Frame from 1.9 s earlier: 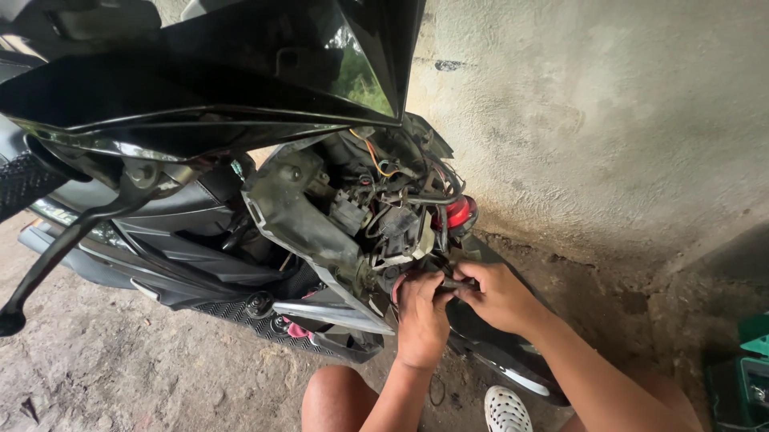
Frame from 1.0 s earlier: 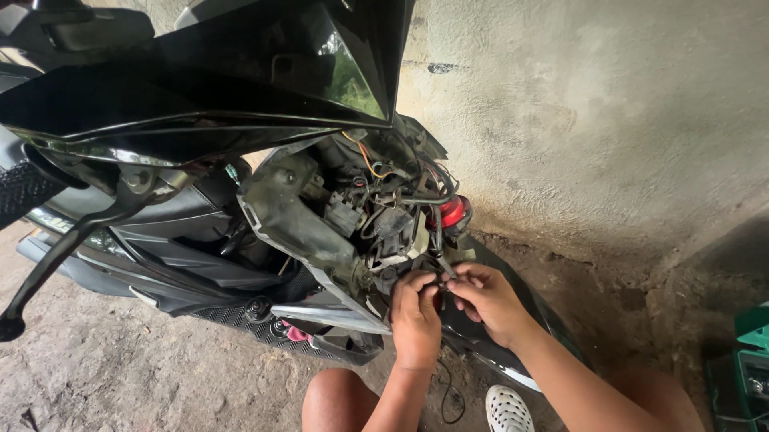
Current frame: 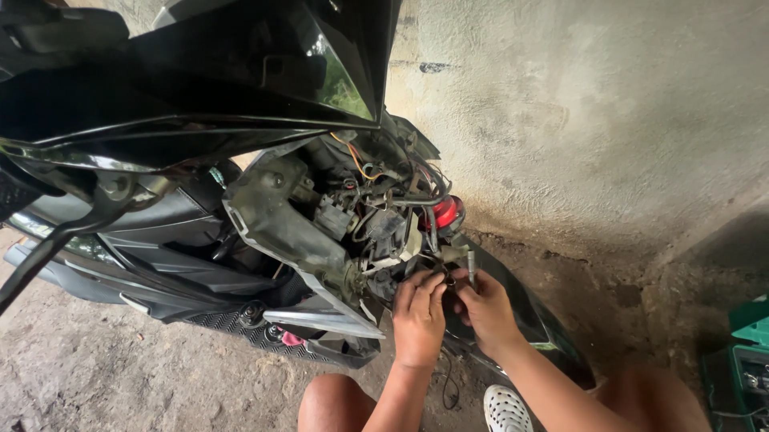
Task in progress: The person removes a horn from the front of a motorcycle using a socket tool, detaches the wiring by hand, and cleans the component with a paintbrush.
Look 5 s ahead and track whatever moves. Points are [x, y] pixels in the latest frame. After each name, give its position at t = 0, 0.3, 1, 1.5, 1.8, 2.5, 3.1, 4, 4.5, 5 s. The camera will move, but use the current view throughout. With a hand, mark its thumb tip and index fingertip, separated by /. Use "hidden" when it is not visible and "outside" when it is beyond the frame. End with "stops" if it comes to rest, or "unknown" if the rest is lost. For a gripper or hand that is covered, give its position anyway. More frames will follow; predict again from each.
red and black horn: [415, 283] [416, 282] [424, 289] [421, 297] [416, 306] [418, 311] [414, 306] [418, 305] [444, 317] [447, 300]
metal socket tool: [471, 266] [468, 269] [475, 273] [475, 276] [485, 281] [483, 290] [478, 259] [465, 299] [469, 284] [481, 279]
left hand: [439, 284]/[437, 275] [439, 284]/[434, 274] [445, 291]/[438, 283] [445, 305]/[437, 300] [452, 318]/[446, 310] [450, 320]/[450, 308] [442, 310]/[421, 288] [437, 311]/[426, 298] [436, 326]/[417, 307] [441, 343]/[426, 328]
right hand: [456, 283]/[454, 278] [455, 291]/[449, 288] [462, 292]/[454, 287] [465, 297]/[455, 289] [470, 302]/[463, 291] [464, 307]/[465, 314] [465, 272]/[466, 269] [453, 307]/[441, 293] [455, 303]/[451, 304] [464, 293]/[459, 292]

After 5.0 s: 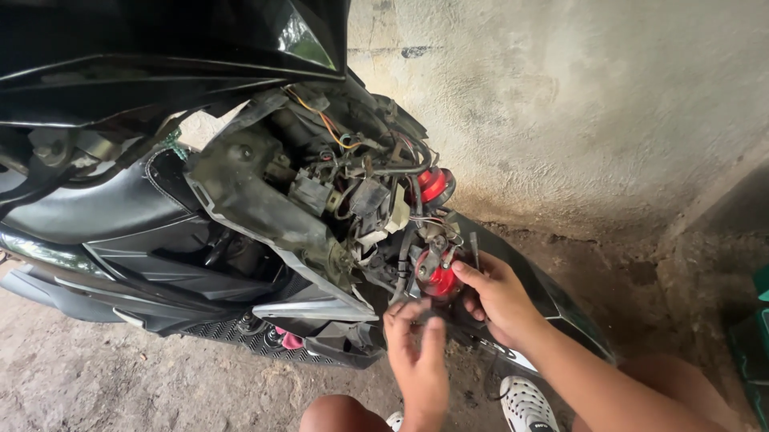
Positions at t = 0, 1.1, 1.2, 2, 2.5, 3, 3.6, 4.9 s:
red and black horn: [440, 276] [446, 321] [446, 320] [441, 308] [430, 316] stops
metal socket tool: [475, 250] [462, 262] [478, 247] [512, 231] [505, 238] [507, 244] [492, 263] [496, 271]
left hand: [436, 322]/[418, 307] [447, 317]/[409, 287] [432, 311]/[426, 282] [384, 289]/[451, 263] [368, 295]/[439, 263] [370, 296]/[442, 265] [378, 298]/[441, 268] [374, 297]/[430, 262]
right hand: [457, 265]/[453, 267] [470, 276]/[464, 277] [486, 263]/[476, 263] [519, 243]/[513, 241] [511, 248]/[506, 251] [509, 253]/[503, 252] [496, 265]/[489, 260] [516, 267]/[508, 273]

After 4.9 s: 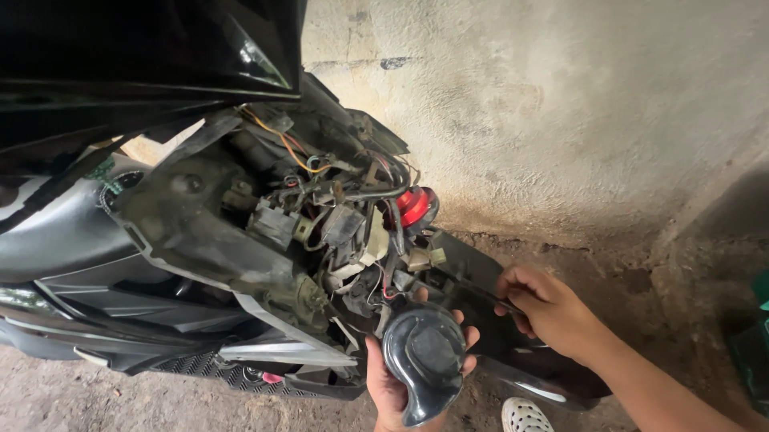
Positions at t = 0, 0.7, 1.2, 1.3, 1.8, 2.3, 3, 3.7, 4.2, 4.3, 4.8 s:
red and black horn: [424, 354] [428, 358] [435, 364] [435, 365] [416, 343] [404, 335] [410, 342] [404, 329] stops
metal socket tool: [490, 298] [481, 296] [477, 307] [474, 308] [475, 290] [483, 292] [444, 292] [498, 246] [456, 246] [453, 243] [445, 238]
left hand: [360, 338]/[419, 293] [365, 342]/[417, 297] [385, 348]/[406, 307] [394, 349]/[403, 308] [425, 339]/[389, 303] [439, 336]/[368, 299] [447, 348]/[371, 304] [434, 349]/[391, 312] [432, 347]/[386, 311] stops
right hand: [511, 293]/[502, 300] [512, 307]/[504, 310] [503, 310]/[499, 314] [503, 311]/[498, 315] [498, 304]/[494, 298] [459, 317]/[473, 319] [427, 323]/[423, 308] [480, 261]/[492, 265] [459, 273]/[453, 256] [452, 270]/[450, 257] [455, 263]/[436, 247]

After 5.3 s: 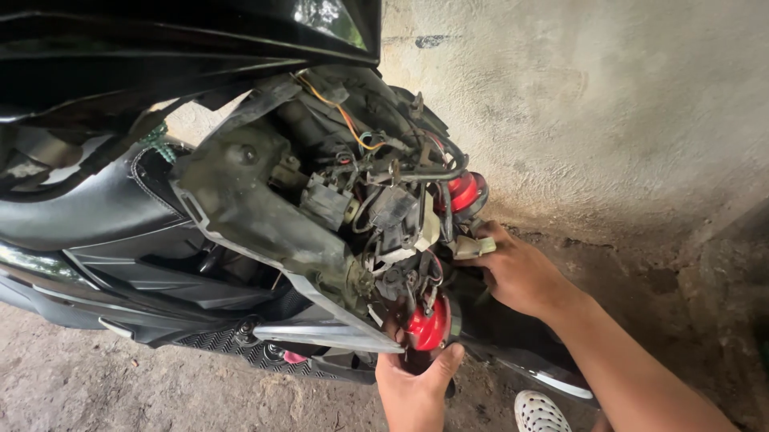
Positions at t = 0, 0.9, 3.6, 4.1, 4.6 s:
red and black horn: [430, 324] [437, 328] [492, 313] [490, 319] [494, 334]
left hand: [462, 345]/[415, 302] [470, 346]/[422, 303] [536, 315]/[458, 300] [535, 323]/[457, 305] [535, 343]/[461, 305]

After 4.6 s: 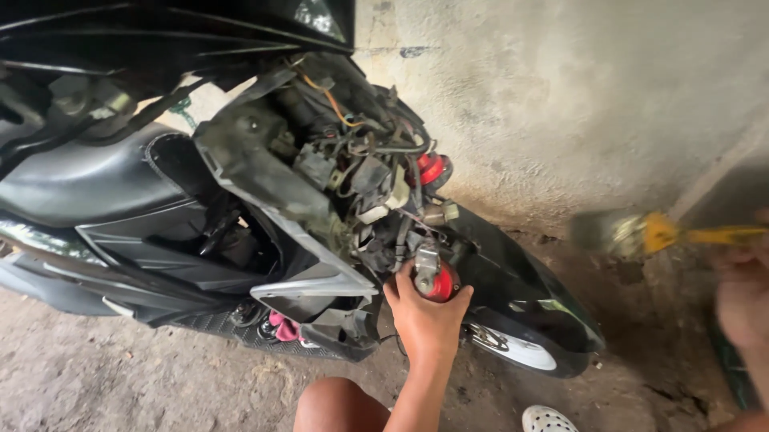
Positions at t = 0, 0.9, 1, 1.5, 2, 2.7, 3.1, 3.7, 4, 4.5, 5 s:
red and black horn: [435, 282] [418, 279] [417, 279] [416, 279] [417, 279] [418, 281] [424, 283] [429, 296] [426, 293] [426, 300] [426, 293]
yellow and green paintbrush: hidden [467, 264] [474, 270] [491, 268] [468, 270] [472, 280] [482, 295] [482, 299] [479, 300] [478, 301] [498, 264]
left hand: [468, 288]/[408, 259] [435, 286]/[400, 245] [431, 284]/[400, 244] [430, 283]/[397, 245] [431, 287]/[400, 248] [436, 287]/[398, 245] [454, 297]/[392, 249] [385, 280]/[416, 269] [384, 282]/[412, 267] [379, 268]/[429, 262] [384, 265]/[422, 259]

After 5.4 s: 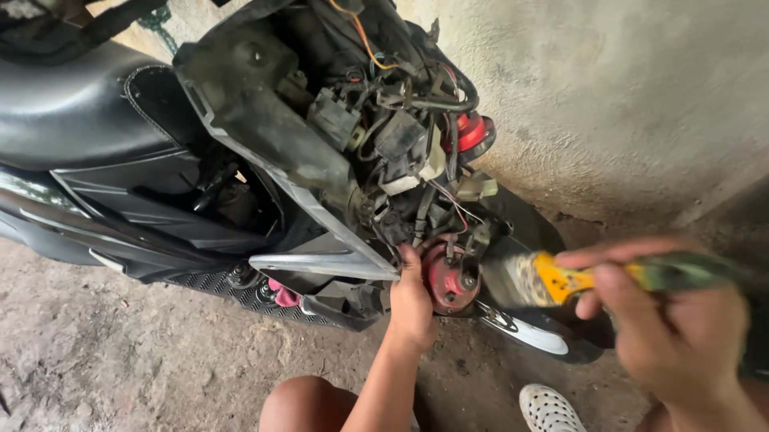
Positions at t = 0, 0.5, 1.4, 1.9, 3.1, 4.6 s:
yellow and green paintbrush: [573, 280] [562, 281] [584, 298] [532, 316] [533, 335] [526, 290]
left hand: [404, 245]/[444, 240] [406, 241]/[447, 236] [408, 247]/[439, 240] [436, 256]/[449, 242] [438, 261]/[443, 244] [451, 278]/[442, 239]
right hand: [604, 271]/[596, 260] [610, 306]/[605, 276] [614, 292]/[604, 281] [553, 323]/[556, 303] [547, 328]/[548, 313] [552, 326]/[567, 300]

